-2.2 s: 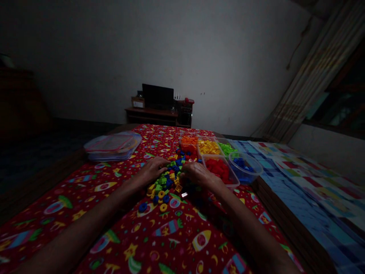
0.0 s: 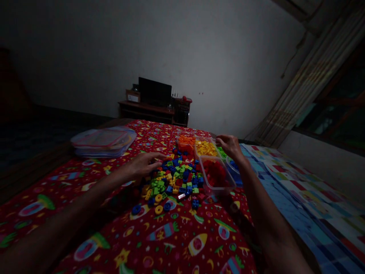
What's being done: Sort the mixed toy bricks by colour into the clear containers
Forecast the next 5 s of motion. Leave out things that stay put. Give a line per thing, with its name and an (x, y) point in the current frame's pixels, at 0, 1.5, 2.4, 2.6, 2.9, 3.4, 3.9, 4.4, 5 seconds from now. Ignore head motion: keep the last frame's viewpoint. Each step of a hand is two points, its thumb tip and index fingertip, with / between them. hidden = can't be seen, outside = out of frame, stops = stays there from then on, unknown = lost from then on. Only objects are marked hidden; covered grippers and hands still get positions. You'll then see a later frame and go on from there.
long yellow brick: hidden hidden (173, 170) (196, 147) (209, 139) hidden hidden hidden hidden
left hand: (164, 164)/(167, 160) (166, 171)/(164, 174) (171, 164)/(165, 164) (162, 156)/(160, 158) (158, 158)/(160, 159) unknown
right hand: (217, 140)/(213, 140) (176, 184)/(174, 184) (178, 173)/(172, 170) (198, 151)/(195, 148) (207, 140)/(206, 138) (190, 162)/(185, 163) (180, 174)/(174, 171) (174, 176)/(167, 174) (179, 168)/(175, 167)

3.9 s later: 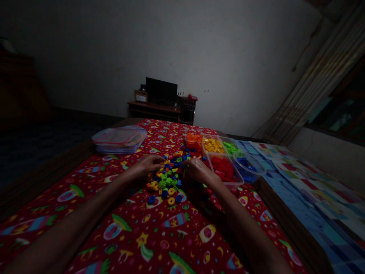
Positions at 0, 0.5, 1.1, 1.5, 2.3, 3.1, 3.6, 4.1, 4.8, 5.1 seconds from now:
pile of mixed toy bricks: (173, 175) (173, 175) (173, 175) (173, 175) (173, 175) (173, 175) (173, 175) (186, 169) (184, 166) (182, 172)
small bunch of blue bricks: hidden hidden hidden hidden hidden (179, 162) (249, 151) hidden hidden hidden
left hand: (164, 166)/(166, 164) (164, 162)/(167, 158) (167, 162)/(168, 159) (167, 168)/(171, 169) (162, 175)/(167, 173) (183, 167)/(182, 156) (187, 164)/(186, 161) (196, 189)/(203, 182) (182, 178)/(186, 176) (163, 187)/(167, 171)
right hand: (189, 169)/(183, 167) (183, 171)/(176, 169) (188, 164)/(184, 162) (178, 189)/(176, 181) (178, 182)/(174, 171) (177, 174)/(174, 171) (244, 152)/(245, 152) (256, 139)/(251, 143) (200, 160)/(197, 161) (200, 164)/(194, 161)

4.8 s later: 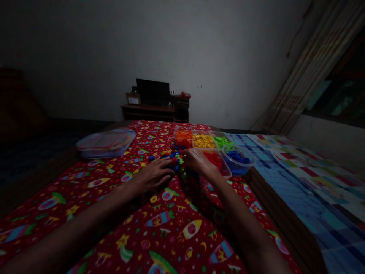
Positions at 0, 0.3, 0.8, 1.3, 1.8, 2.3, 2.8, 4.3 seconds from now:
pile of mixed toy bricks: (167, 165) (162, 171) (161, 171) (161, 171) (161, 171) (161, 171) (161, 171) (162, 165)
left hand: (168, 177)/(173, 174) (148, 188)/(154, 172) (162, 166)/(163, 161) (167, 159)/(171, 154) (164, 159)/(166, 154) (166, 163)/(168, 158) (165, 163)/(167, 157) (190, 184)/(197, 179)
right hand: (185, 157)/(183, 158) (187, 161)/(182, 159) (175, 169)/(173, 169) (179, 164)/(175, 161) (168, 181)/(167, 178) (200, 153)/(196, 148) (184, 165)/(181, 161) (212, 148)/(213, 149)

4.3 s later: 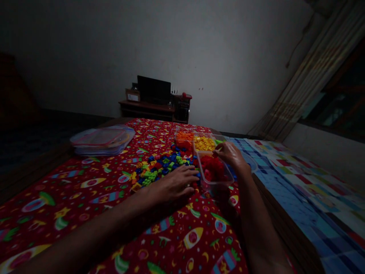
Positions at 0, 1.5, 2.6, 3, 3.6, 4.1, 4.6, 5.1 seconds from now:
pile of mixed toy bricks: (165, 167) (165, 172) (163, 178) stops
blue toy brick: hidden hidden (172, 159) (175, 156) (234, 142) hidden hidden hidden
left hand: (192, 188)/(199, 184) (165, 172)/(166, 168) (170, 161)/(172, 153) (176, 165)/(176, 152) (160, 156)/(162, 156) (160, 166)/(165, 161) (160, 166)/(163, 165) (167, 161)/(166, 163)
right hand: (215, 151)/(215, 153) (189, 172)/(186, 170) (180, 165)/(173, 162) (176, 160)/(176, 158) (233, 143)/(231, 140) (183, 172)/(178, 171) (185, 170)/(182, 166) (178, 165)/(173, 162)

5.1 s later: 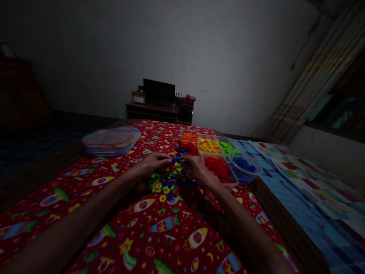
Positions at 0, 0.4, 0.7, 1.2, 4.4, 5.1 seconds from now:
long blue brick: (177, 159) (179, 161) (178, 160) (236, 145) hidden hidden
left hand: (173, 162)/(171, 164) (177, 160)/(177, 160) (182, 164)/(181, 156) (160, 150)/(161, 150) (182, 155)/(187, 155) (165, 156)/(171, 156)
right hand: (183, 166)/(178, 163) (177, 168)/(171, 159) (179, 171)/(175, 167) (234, 150)/(231, 145) (188, 157)/(185, 156) (194, 163)/(184, 161)

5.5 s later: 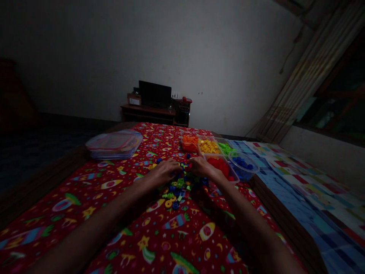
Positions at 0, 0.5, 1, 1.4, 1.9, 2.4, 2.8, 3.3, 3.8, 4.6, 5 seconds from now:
small bunch of red bricks: hidden (178, 160) (221, 158) hidden hidden hidden hidden hidden hidden hidden hidden
red toy brick: hidden hidden hidden hidden hidden (186, 159) (226, 160) hidden hidden hidden hidden
left hand: (176, 174)/(182, 172) (181, 162)/(179, 154) (172, 157)/(171, 156) (176, 169)/(180, 165) (181, 161)/(178, 156) (182, 156)/(179, 153) (159, 157)/(159, 155) (169, 164)/(169, 162) (164, 176)/(155, 180) (157, 181)/(155, 182) unknown
right hand: (192, 168)/(187, 165) (180, 167)/(177, 163) (218, 156)/(218, 158) (190, 172)/(184, 170) (184, 170)/(182, 161) (187, 162)/(187, 164) (224, 159)/(226, 161) (196, 164)/(194, 166) (190, 175)/(181, 170) (177, 192)/(171, 186) (182, 177)/(175, 173)

